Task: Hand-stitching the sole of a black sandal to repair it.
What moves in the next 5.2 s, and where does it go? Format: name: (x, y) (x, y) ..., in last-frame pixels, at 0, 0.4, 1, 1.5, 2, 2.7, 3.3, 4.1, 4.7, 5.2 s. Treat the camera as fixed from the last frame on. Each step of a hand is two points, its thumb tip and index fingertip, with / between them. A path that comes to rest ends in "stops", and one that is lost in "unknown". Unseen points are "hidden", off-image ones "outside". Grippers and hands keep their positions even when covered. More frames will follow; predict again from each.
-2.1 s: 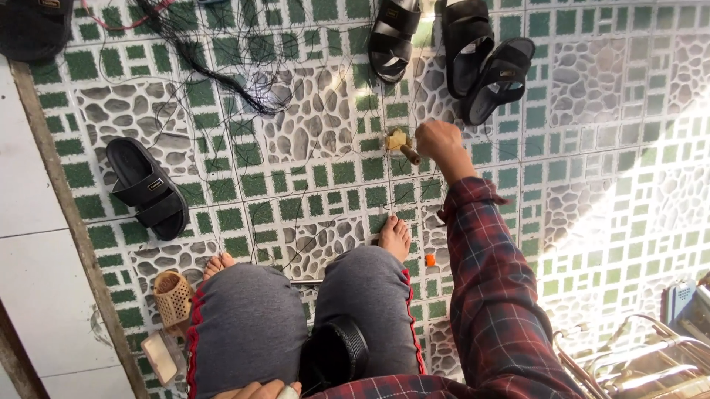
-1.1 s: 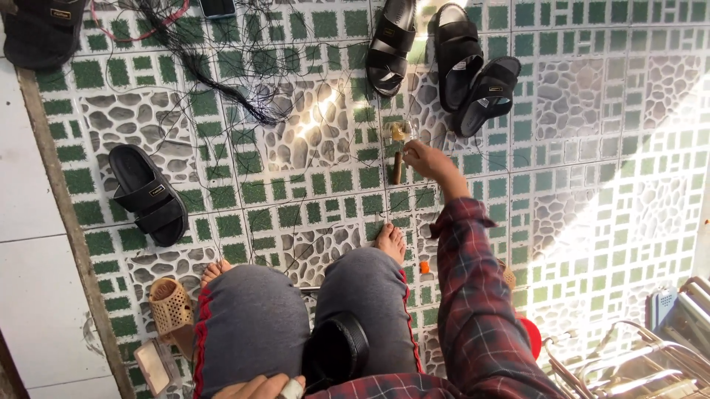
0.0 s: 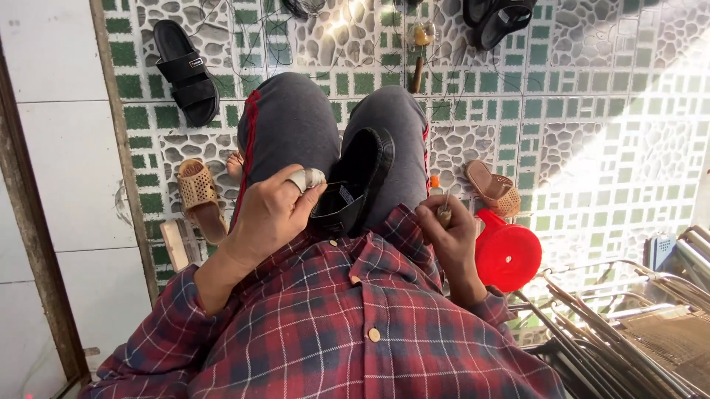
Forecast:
black sandal: (355, 183) (355, 183) (355, 183) (367, 177) (369, 177) (358, 181) (340, 216) stops
wooden-handled stitching awl: (444, 213) (422, 220) hidden hidden hidden (390, 197) (403, 220) (401, 237) (400, 251) (400, 251)
black thread strand: (336, 183) (326, 203) (301, 197) (282, 192) (289, 197) (333, 213) (341, 185) (314, 168) (294, 156) (147, 135)
left hand: (324, 187)/(311, 188) (308, 184)/(301, 186) (160, 128)/(153, 113) (362, 212)/(341, 207) (369, 213)/(347, 215) (330, 169)/(343, 169) (305, 177)/(317, 172) (293, 195)/(285, 181) (200, 128)/(198, 139) outside
right hand: (417, 209)/(421, 206) (396, 218)/(403, 210) (394, 225)/(386, 196) (390, 217)/(379, 189) (400, 209)/(380, 185) (387, 210)/(380, 187) (377, 192)/(373, 190) (303, 238)/(269, 180) (418, 142)/(408, 153) (373, 142)/(361, 119)

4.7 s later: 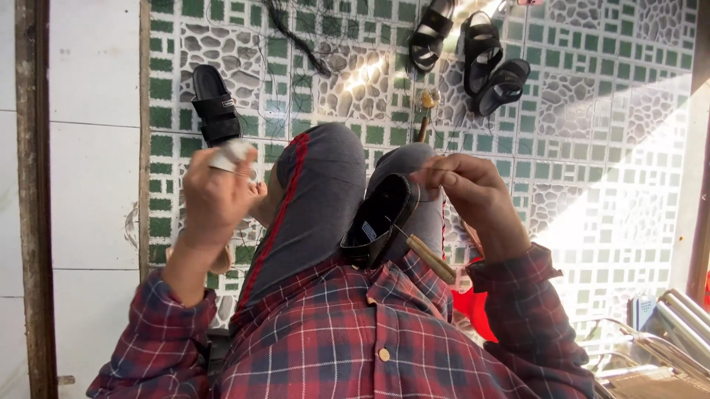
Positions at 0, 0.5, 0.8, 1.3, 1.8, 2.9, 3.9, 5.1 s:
black sandal: (379, 222) (379, 222) (379, 222) (379, 222) (379, 222) (394, 211) (400, 205) (404, 207)
wooden-handled stitching awl: (428, 256) (428, 256) (428, 256) (428, 256) (428, 256) (414, 231) (416, 231) hidden
black thread strand: (333, 183) (206, 155) (209, 170) (355, 153) (342, 149) (380, 231) hidden (456, 226)
left hand: (253, 153)/(247, 163) (18, 150)/(22, 148) (19, 209)/(13, 191) (289, 179)/(294, 177) (139, 203)/(142, 201) (379, 209)/(362, 215) (384, 221)/(372, 221) (331, 229)/(324, 224)
right hand: (443, 178)/(432, 187) (401, 177)/(391, 157) (402, 148)/(397, 139) (414, 134)/(411, 132) (364, 142)/(363, 140) (409, 242)/(410, 221) (433, 250)/(419, 225) outside

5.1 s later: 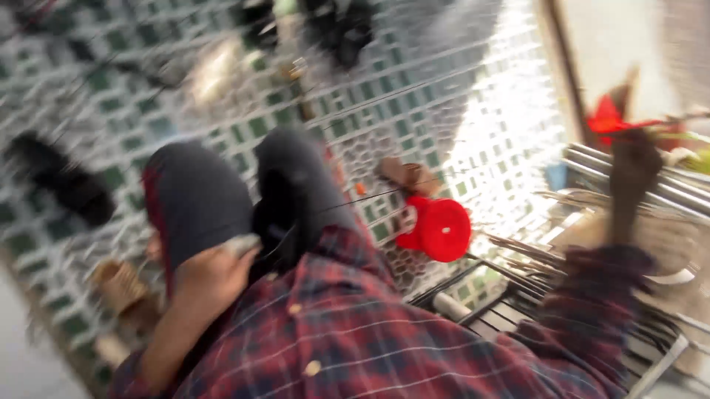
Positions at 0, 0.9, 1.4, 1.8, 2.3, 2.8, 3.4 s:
black sandal: (277, 222) (288, 229) (295, 233) (298, 222) stops
wooden-handled stitching awl: hidden (324, 222) (354, 211) (380, 201) (413, 189) (398, 216) (399, 196)
black thread strand: (372, 197) (387, 212) (397, 222) (371, 217) (339, 211) (351, 218) (326, 233)
right hand: (608, 151)/(608, 139) (325, 228)/(323, 218) (529, 188)/(530, 184) (391, 217)/(391, 215) (392, 191)/(394, 190) (366, 216)/(363, 205) (380, 189)/(381, 196)

